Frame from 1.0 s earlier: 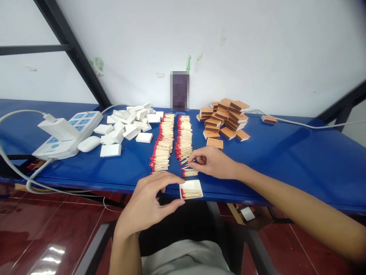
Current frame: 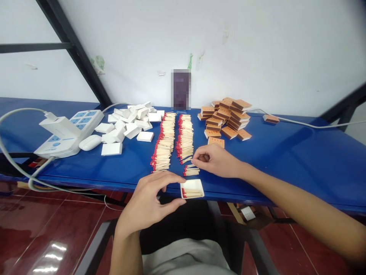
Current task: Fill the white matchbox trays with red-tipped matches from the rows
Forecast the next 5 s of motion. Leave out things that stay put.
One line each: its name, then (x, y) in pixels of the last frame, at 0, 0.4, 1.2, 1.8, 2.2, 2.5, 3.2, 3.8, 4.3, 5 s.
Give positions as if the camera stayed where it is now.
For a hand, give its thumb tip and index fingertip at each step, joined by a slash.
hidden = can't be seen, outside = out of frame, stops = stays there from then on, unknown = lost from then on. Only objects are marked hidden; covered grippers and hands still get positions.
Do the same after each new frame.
small bunch of red-tipped matches: (192, 171) (192, 171) (192, 171) (192, 167) (193, 166) (196, 162) (196, 163) (189, 179) hidden hidden
single red-tipped match: hidden hidden hidden hidden hidden hidden (193, 171) (191, 170) (189, 170) (192, 180)
right hand: (192, 162)/(197, 167) (192, 160)/(191, 161) (196, 164)/(199, 167) (193, 172)/(191, 171) (195, 167)/(190, 170) (197, 164)/(196, 165) (198, 165)/(199, 169) (190, 183)/(187, 184) (195, 168)/(188, 170) (190, 184)/(188, 185)

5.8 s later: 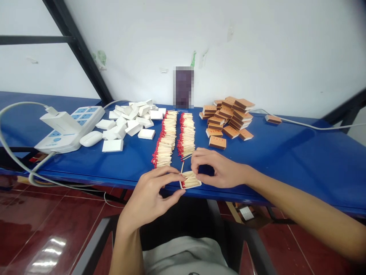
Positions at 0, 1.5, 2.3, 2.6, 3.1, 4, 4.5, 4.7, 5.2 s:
single red-tipped match: (182, 166) (188, 163) (201, 163) (200, 164) (199, 162) hidden hidden hidden hidden
left hand: (182, 189)/(187, 183) (180, 191)/(188, 188) (180, 189)/(189, 181) (181, 186)/(188, 174) (181, 186)/(185, 170) (183, 185)/(187, 174) stops
right hand: (196, 177)/(199, 177) (191, 161)/(189, 165) (204, 159)/(200, 160) (201, 164)/(201, 166) (201, 161)/(203, 163) (196, 157)/(196, 159) (191, 160)/(188, 161) (191, 159)/(190, 163) (191, 162)/(193, 165)

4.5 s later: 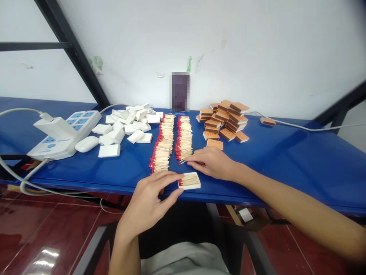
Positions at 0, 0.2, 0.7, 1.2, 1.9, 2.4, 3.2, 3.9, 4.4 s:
white matchbox tray: (189, 181) (189, 183) (190, 185) (189, 186) (189, 187) (190, 186) (191, 192) stops
left hand: (180, 189)/(185, 179) (179, 191)/(185, 178) (179, 192)/(185, 179) (179, 194)/(185, 180) (179, 194)/(185, 180) (179, 194)/(185, 180) (180, 200)/(185, 185) stops
right hand: (189, 163)/(186, 165) (189, 163)/(187, 166) (189, 166)/(190, 169) (192, 163)/(194, 164) (190, 166)/(191, 169) (194, 168)/(194, 170) (196, 176)/(197, 177) (194, 171)/(193, 174) (192, 174)/(192, 174)

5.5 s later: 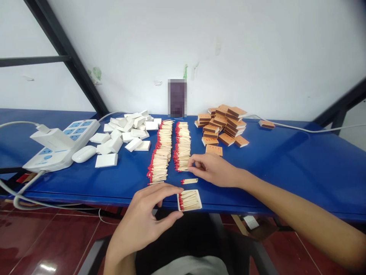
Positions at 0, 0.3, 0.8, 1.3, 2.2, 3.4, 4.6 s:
right hand: (190, 169)/(192, 172) (193, 172)/(196, 174) (197, 177)/(199, 179) (193, 178)/(196, 180) (190, 175)/(193, 177) (190, 170)/(190, 172) (192, 170)/(190, 173)

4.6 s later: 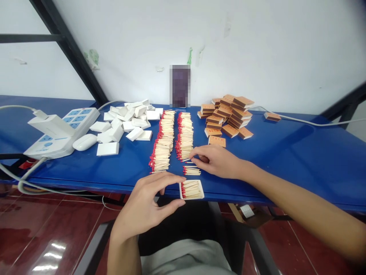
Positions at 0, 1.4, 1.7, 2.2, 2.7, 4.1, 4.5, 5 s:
white matchbox tray: (192, 189) (192, 190) (192, 189) (192, 190) (191, 187) (190, 184) (191, 183) (192, 181)
left hand: (181, 198)/(186, 183) (181, 197)/(185, 183) (181, 198)/(186, 183) (182, 198)/(186, 183) (181, 196)/(185, 181) (181, 193)/(184, 179) (181, 193)/(185, 180) (183, 190)/(185, 172)
right hand: (194, 160)/(192, 163) (207, 167)/(196, 164) (201, 164)/(193, 163) (196, 173)/(195, 167) (195, 170)/(194, 166) (199, 173)/(199, 164) (201, 170)/(198, 162) (199, 170)/(199, 167)

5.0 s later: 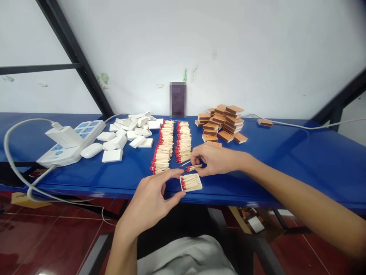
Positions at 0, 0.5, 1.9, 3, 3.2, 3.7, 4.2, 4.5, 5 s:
small bunch of red-tipped matches: (194, 167) (196, 166) (191, 182) (191, 182) (190, 182) hidden hidden hidden hidden
left hand: (183, 191)/(185, 173) (182, 192)/(184, 175) (184, 194)/(185, 173) (183, 193)/(185, 180) (183, 192)/(184, 180) (181, 190)/(186, 185) (181, 186)/(188, 183) (183, 188)/(188, 178) (184, 190)/(185, 177)
right hand: (198, 172)/(198, 170) (200, 169)/(199, 168) (194, 185)/(192, 185) (189, 183)/(194, 183) (188, 185)/(194, 181) (195, 191)/(198, 183) (199, 186)/(198, 183) (196, 186)/(199, 183) (188, 183)/(198, 176)

